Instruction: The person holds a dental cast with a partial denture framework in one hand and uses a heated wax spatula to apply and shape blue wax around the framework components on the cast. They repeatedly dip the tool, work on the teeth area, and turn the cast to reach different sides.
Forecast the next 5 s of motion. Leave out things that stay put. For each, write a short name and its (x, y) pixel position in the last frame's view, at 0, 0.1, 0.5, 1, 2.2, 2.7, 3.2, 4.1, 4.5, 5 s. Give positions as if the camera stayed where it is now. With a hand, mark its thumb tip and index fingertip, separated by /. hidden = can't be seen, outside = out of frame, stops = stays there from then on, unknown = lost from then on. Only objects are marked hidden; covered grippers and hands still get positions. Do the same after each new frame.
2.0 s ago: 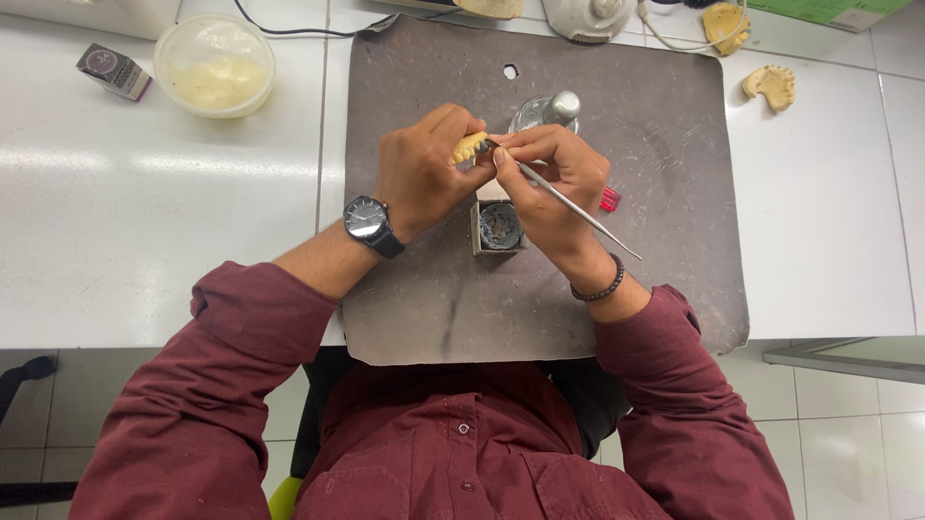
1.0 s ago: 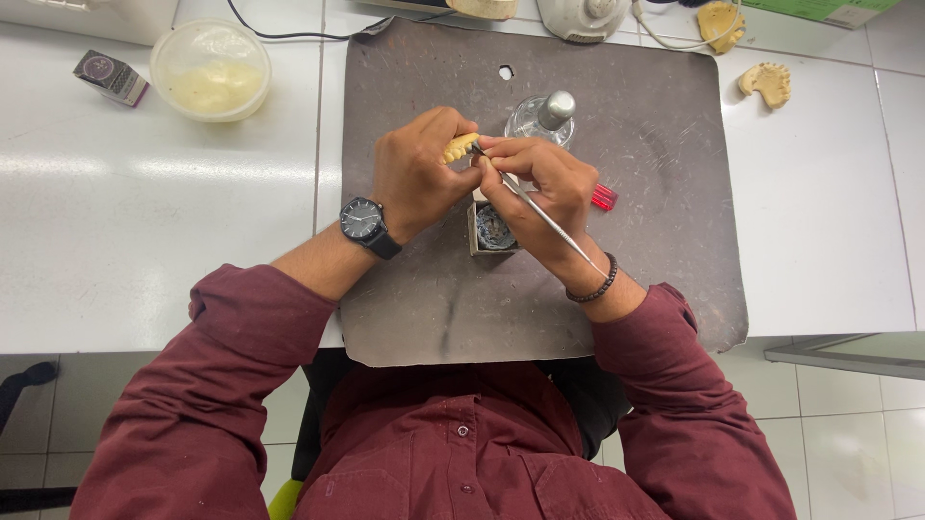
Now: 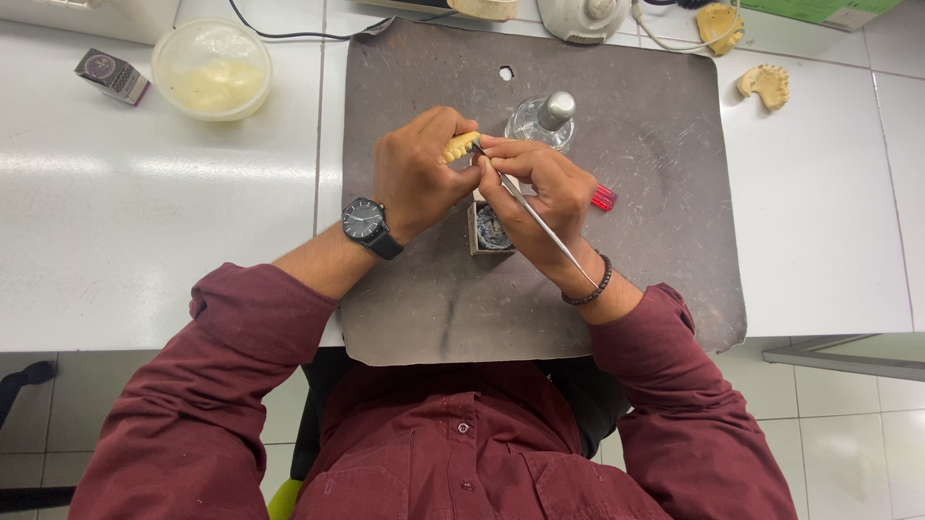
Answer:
yellow dental cast with blue wax: (460, 146) (458, 145) (453, 127) (442, 138) (459, 141) stops
metal wax spatula: (536, 217) (534, 216) (589, 189) (614, 180) (544, 215) (530, 220) (527, 223) (545, 229) (581, 191) (609, 194)
left hand: (486, 153)/(468, 134) (485, 155)/(467, 135) (491, 141)/(474, 125) (428, 105)/(456, 128) (484, 150)/(474, 125) (485, 152)/(474, 126) (480, 151)/(468, 126) (488, 156)/(471, 130) (497, 161)/(482, 138) (499, 163)/(475, 135)
right hand: (483, 162)/(496, 167) (483, 163)/(496, 167) (522, 135)/(538, 141) (548, 178)/(502, 168) (486, 159)/(501, 162) (479, 162)/(495, 167) (476, 168)/(492, 171) (497, 161)/(514, 168) (514, 144)/(526, 135) (572, 114)/(530, 108)

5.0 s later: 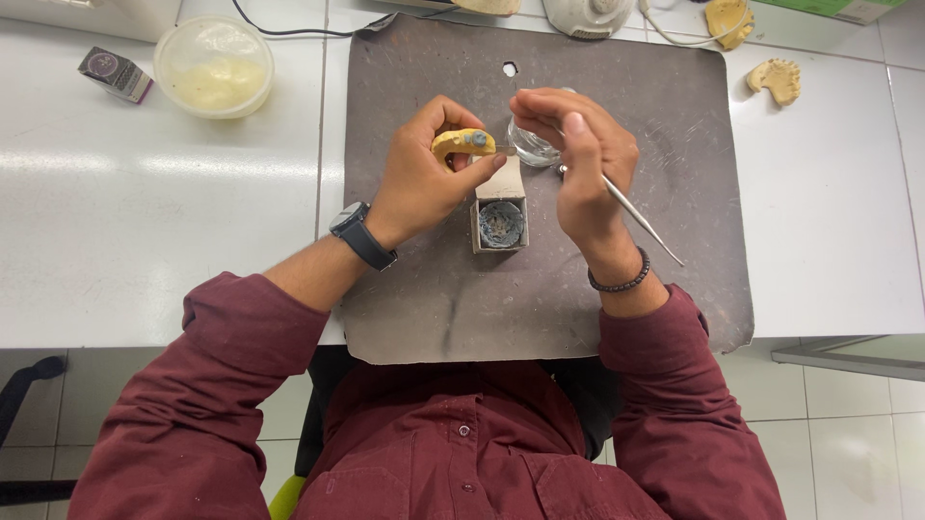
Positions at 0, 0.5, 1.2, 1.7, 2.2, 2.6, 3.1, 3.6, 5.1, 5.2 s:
metal wax spatula: (614, 192) (536, 182) (548, 210) (537, 220) (534, 223) (530, 226) (525, 233) (531, 228) (568, 210) (592, 197)
left hand: (502, 161)/(478, 132) (491, 146)/(472, 122) (490, 150)/(470, 124) (483, 147)/(472, 123) (477, 149)/(465, 123) (478, 151)/(466, 127) (476, 148)/(465, 125) (482, 155)/(465, 127) (494, 162)/(473, 134) (496, 164)/(475, 137)
right hand: (576, 111)/(534, 104) (490, 151)/(494, 132) (484, 158)/(500, 156) (481, 163)/(498, 162) (479, 166)/(495, 168) (477, 168)/(492, 167) (473, 173)/(488, 172) (478, 166)/(494, 168) (520, 144)/(537, 153) (541, 127)/(559, 136)

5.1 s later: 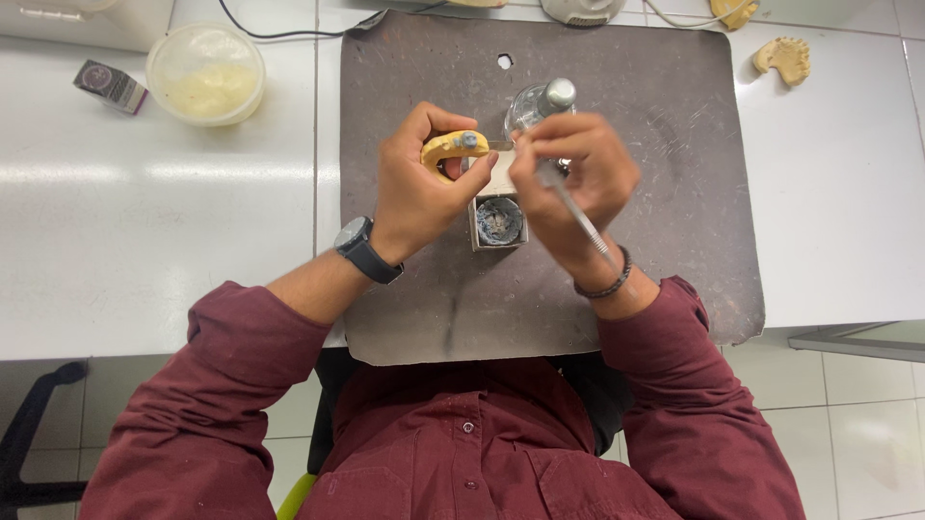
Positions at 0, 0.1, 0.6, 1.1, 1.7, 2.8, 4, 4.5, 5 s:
yellow dental cast with blue wax: (454, 144) (456, 147) (467, 162) (463, 161) (457, 150) (452, 153) (454, 156) (461, 151) (472, 151)
metal wax spatula: (569, 204) (594, 189) (593, 190) (586, 193) (564, 214) (534, 228) (536, 232) (604, 203) (615, 173)
left hand: (493, 157)/(471, 130) (496, 159)/(472, 133) (506, 175)/(485, 150) (504, 176)/(484, 153) (493, 160)/(473, 140) (489, 164)/(470, 142) (494, 165)/(474, 148) (497, 166)/(482, 148) (473, 138)/(500, 117)
right hand: (518, 138)/(535, 147) (540, 120)/(558, 128) (538, 121)/(557, 123) (534, 127)/(551, 130) (493, 162)/(511, 167) (477, 174)/(495, 179) (475, 175)/(494, 179) (534, 135)/(553, 142) (545, 118)/(555, 110)

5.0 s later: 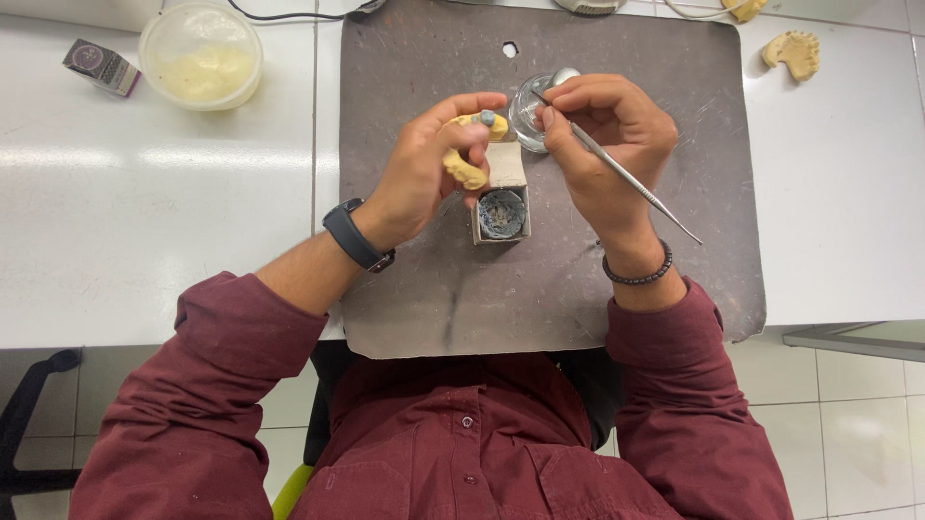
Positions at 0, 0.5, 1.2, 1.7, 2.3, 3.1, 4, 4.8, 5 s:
yellow dental cast with blue wax: (474, 142) (491, 106) (491, 114) (491, 98) stops
metal wax spatula: (619, 168) (611, 165) (585, 179) (547, 206) (566, 197) (551, 204) (552, 205) (625, 164) (607, 178)
left hand: (475, 129)/(503, 107) (480, 125)/(473, 50) (496, 150)/(493, 114) (485, 143)/(480, 97) (487, 140)/(479, 96) (485, 142)/(477, 99) (482, 141)/(476, 97) (487, 135)/(479, 94) (490, 139)/(482, 98)
right hand: (548, 110)/(559, 101) (547, 104)/(559, 92) (519, 127)/(526, 117) (490, 145)/(502, 146) (499, 139)/(510, 139) (484, 147)/(496, 152) (483, 151)/(495, 156) (558, 103)/(571, 110) (541, 117)/(559, 120)

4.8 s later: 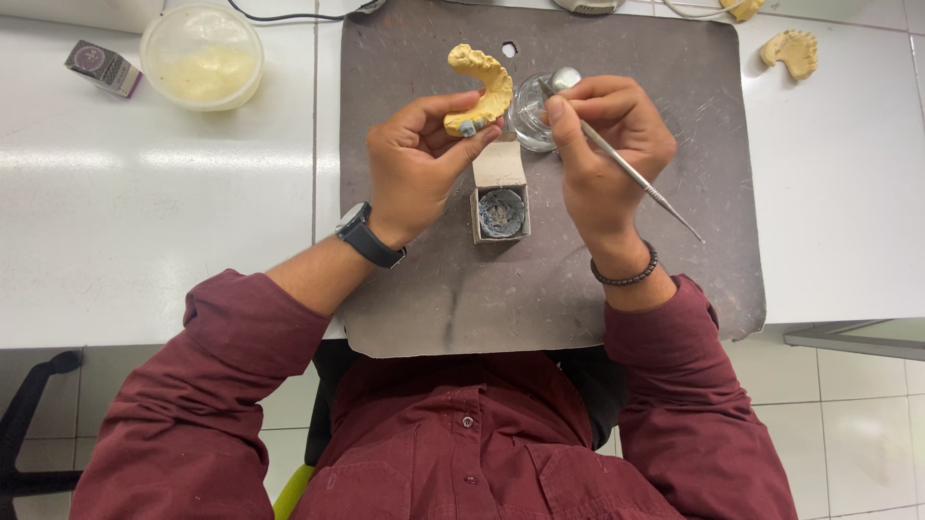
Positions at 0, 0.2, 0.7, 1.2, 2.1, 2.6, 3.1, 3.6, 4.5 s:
yellow dental cast with blue wax: (488, 92) (491, 94) (490, 100) (491, 101) (490, 100) (494, 106) (526, 127) (524, 147) (497, 98)
metal wax spatula: (624, 163) (607, 177) (560, 202) (561, 201) (562, 200) (562, 207) (610, 219) (580, 241) (553, 221)
small open cardboard box of blue wax: (500, 211) (500, 211) (500, 211) (500, 211) (500, 211) (500, 211) (500, 211) (500, 211) (486, 166)
left hand: (487, 135)/(479, 95) (490, 139)/(482, 98) (482, 140)/(480, 101) (482, 141)/(480, 101) (483, 142)/(478, 103) (486, 149)/(482, 107) (502, 179)/(517, 131) (499, 185)/(521, 148) (474, 138)/(487, 96)
right hand: (558, 103)/(571, 109) (541, 116)/(558, 120) (488, 148)/(503, 159) (489, 146)/(503, 153) (488, 147)/(502, 155) (490, 149)/(506, 158) (532, 172)/(544, 174) (521, 192)/(533, 194) (488, 221)/(503, 231)

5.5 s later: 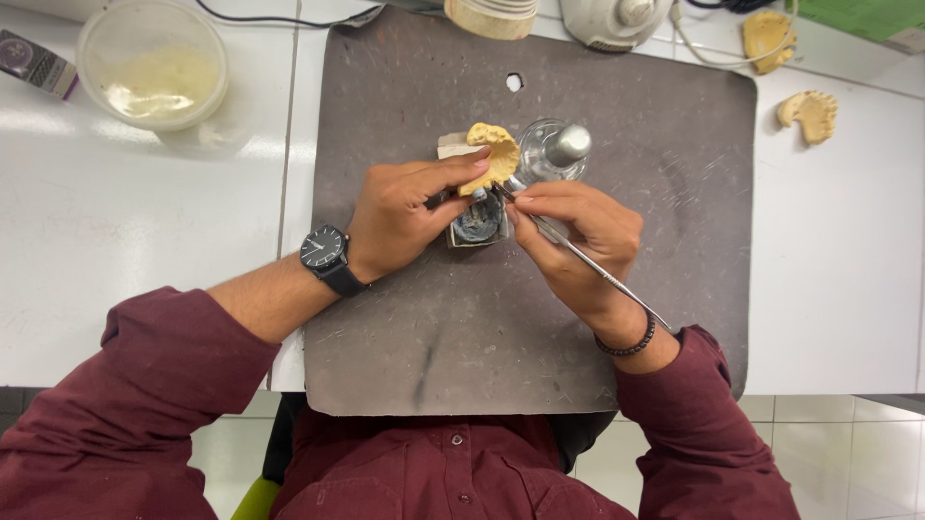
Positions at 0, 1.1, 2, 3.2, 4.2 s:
metal wax spatula: (584, 259) (557, 273) (555, 265) (552, 265) (568, 260)
right hand: (511, 209)/(522, 198) (492, 211)/(509, 216) (491, 206)/(506, 211) (486, 208)/(498, 212) (498, 203)/(512, 213)

